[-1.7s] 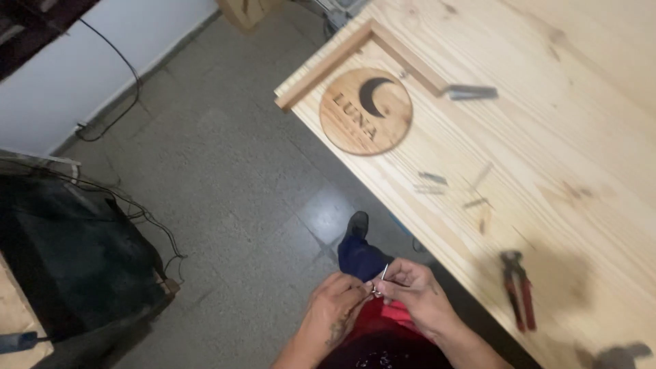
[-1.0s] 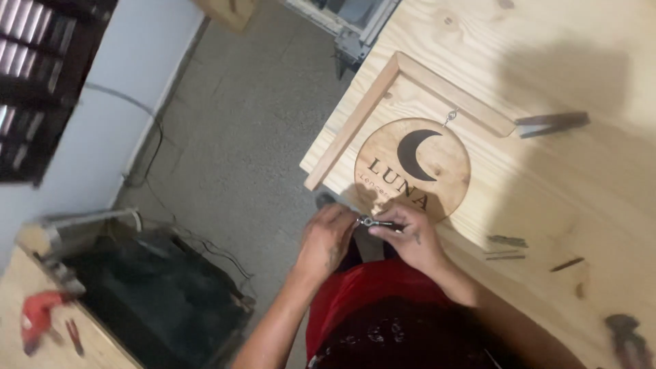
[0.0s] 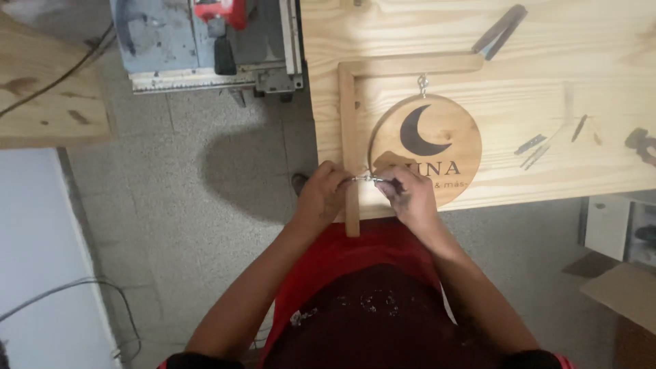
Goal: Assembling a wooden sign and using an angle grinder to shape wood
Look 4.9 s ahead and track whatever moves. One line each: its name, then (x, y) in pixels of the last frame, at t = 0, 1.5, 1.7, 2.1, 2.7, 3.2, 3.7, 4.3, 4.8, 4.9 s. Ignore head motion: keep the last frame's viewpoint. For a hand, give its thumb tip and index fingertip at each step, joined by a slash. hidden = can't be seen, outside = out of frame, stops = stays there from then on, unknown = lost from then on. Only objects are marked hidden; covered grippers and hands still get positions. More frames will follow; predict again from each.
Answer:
metal screw hook: (358, 178) (364, 186) (366, 189) (364, 185) (363, 164) (363, 161) (361, 161) (357, 160) stops
metal screw eye: (374, 178) (377, 184) (377, 186) (377, 182) (378, 163) (378, 159) (378, 160) (374, 160) stops
left hand: (352, 181)/(353, 178) (357, 189)/(356, 183) (358, 191)/(357, 186) (356, 188)/(355, 184) (351, 166)/(349, 163) (351, 163)/(350, 162) (352, 163)/(350, 161) (347, 162)/(344, 160) stops
right hand: (372, 181)/(379, 178) (389, 185)/(391, 176) (386, 190)/(390, 180) (386, 185)/(391, 175) (389, 164)/(393, 157) (390, 162)/(393, 155) (390, 161)/(394, 152) (387, 160)/(393, 153) (383, 162)/(387, 154) (382, 162)/(386, 154)

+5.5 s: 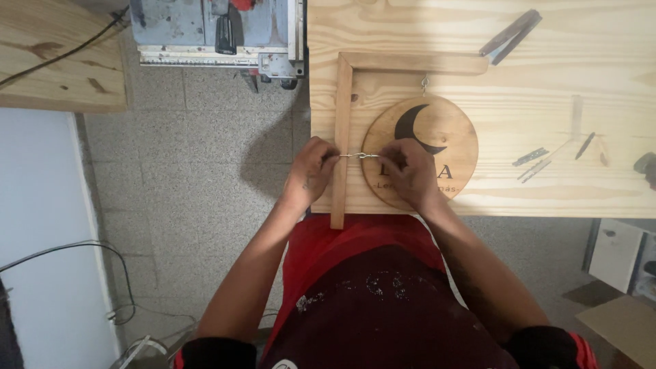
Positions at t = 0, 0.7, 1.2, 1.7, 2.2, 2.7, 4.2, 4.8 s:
right hand: (376, 160)/(383, 152) (380, 157)/(386, 150) (376, 158)/(382, 151) (381, 157)/(390, 144) (377, 159)/(386, 148) (379, 158)/(391, 147) (382, 157)/(396, 146) (382, 157)/(396, 146)

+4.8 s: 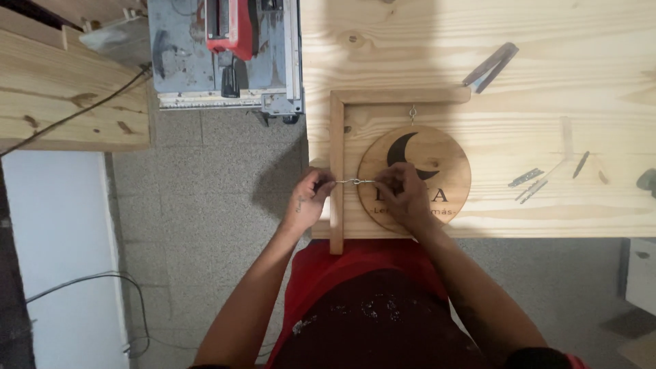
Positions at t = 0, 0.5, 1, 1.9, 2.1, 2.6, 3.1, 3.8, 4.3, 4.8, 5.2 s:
metal screw hook: (345, 181) (346, 183) (345, 183) (346, 182) (346, 183) (346, 182) (345, 182) (342, 182) (346, 183) (352, 187) (376, 211)
metal screw eye: (362, 181) (363, 183) (363, 183) (362, 183) (363, 183) (363, 183) (363, 182) (360, 183) (363, 182) (371, 185) (394, 215)
left hand: (333, 183)/(333, 179) (333, 182)/(332, 179) (332, 182)/(332, 180) (333, 182)/(332, 180) (333, 183)/(332, 180) (332, 183)/(332, 180) (334, 184)/(332, 181) (331, 184)/(330, 183) (335, 184)/(334, 182) (338, 186)/(338, 185) (364, 201)/(359, 204)
right hand: (375, 183)/(388, 172) (376, 182)/(389, 174) (376, 183)/(390, 175) (375, 183)/(386, 177) (376, 183)/(387, 177) (376, 184)/(389, 177) (376, 182)/(386, 176) (374, 184)/(385, 178) (377, 183)/(389, 177) (385, 184)/(396, 180) (415, 214)/(425, 219)

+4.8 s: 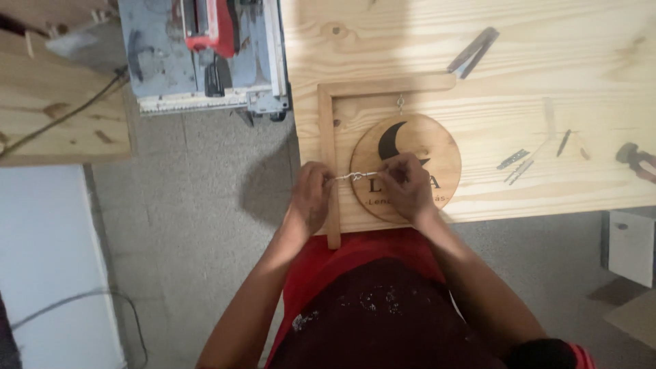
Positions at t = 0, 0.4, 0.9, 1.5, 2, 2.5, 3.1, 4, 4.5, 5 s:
metal screw hook: (346, 177) (372, 199) (508, 244) outside outside outside outside outside outside outside
metal screw eye: (365, 174) (390, 202) (520, 241) outside outside outside outside outside outside outside
left hand: (332, 177)/(332, 176) (360, 190)/(355, 193) (491, 240)/(485, 244) outside outside outside outside outside outside outside
right hand: (378, 173)/(389, 168) (410, 200)/(420, 204) (533, 244)/(551, 243) outside outside outside outside outside outside outside

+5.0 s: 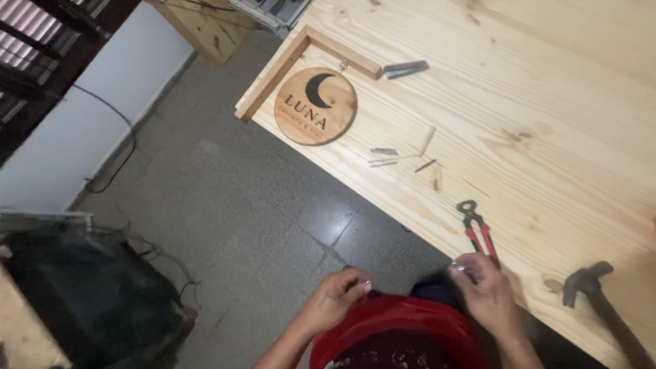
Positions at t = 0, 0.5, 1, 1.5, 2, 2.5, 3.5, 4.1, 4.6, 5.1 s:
round wooden LUNA sign: (316, 107) (316, 107) (316, 107) (313, 108) (315, 113) (317, 114) (318, 114) (324, 124) stops
metal screw hook: (367, 284) (296, 217) (260, 110) (261, 68) (272, 82) (274, 77) (277, 79) (286, 90) stops
metal screw eye: (457, 266) (377, 186) (352, 130) (330, 130) (335, 128) (339, 130) (343, 121) (350, 129) (348, 134) (346, 134)
left hand: (372, 285)/(367, 297) (297, 220)/(297, 231) (261, 108)/(263, 109) (260, 71)/(263, 72) (270, 79)/(273, 84) (273, 77)/(273, 79) (276, 80)/(275, 82) (284, 92)/(281, 93) stops
right hand: (455, 270)/(458, 265) (372, 194)/(369, 193) (345, 129)/(343, 132) (323, 128)/(326, 134) (324, 126)/(328, 129) (331, 126)/(337, 130) (334, 117)/(340, 118) (340, 127)/(346, 128) stops

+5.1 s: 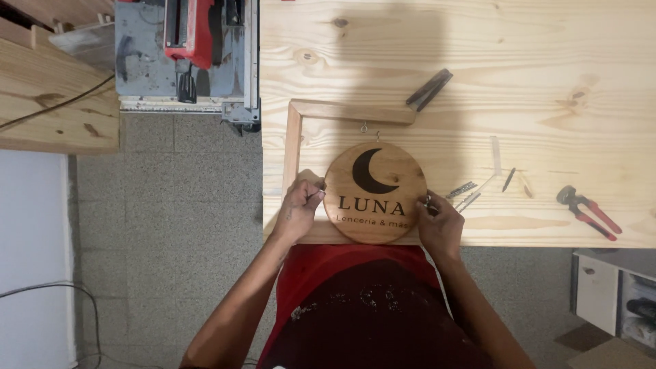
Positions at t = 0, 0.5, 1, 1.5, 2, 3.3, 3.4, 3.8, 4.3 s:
metal screw hook: (321, 191) (319, 188) (317, 188) (313, 189) (311, 186) (313, 183) (316, 182) (305, 188) (308, 192)
metal screw eye: (429, 202) (429, 201) (426, 203) (422, 202) (426, 200) (366, 204) (367, 203) (370, 198) (367, 202)
left hand: (323, 194)/(320, 195) (318, 191)/(315, 193) (315, 191)/(313, 194) (312, 189)/(312, 192) (313, 190)/(312, 188) (313, 185)/(313, 178) (316, 189)/(317, 180) (308, 190)/(306, 177) (309, 196)/(311, 186)
right hand: (418, 205)/(421, 198) (419, 205)/(421, 199) (416, 207)/(420, 200) (413, 206)/(416, 198) (415, 203)/(419, 196) (362, 216)/(365, 195) (363, 215)/(366, 195) stops

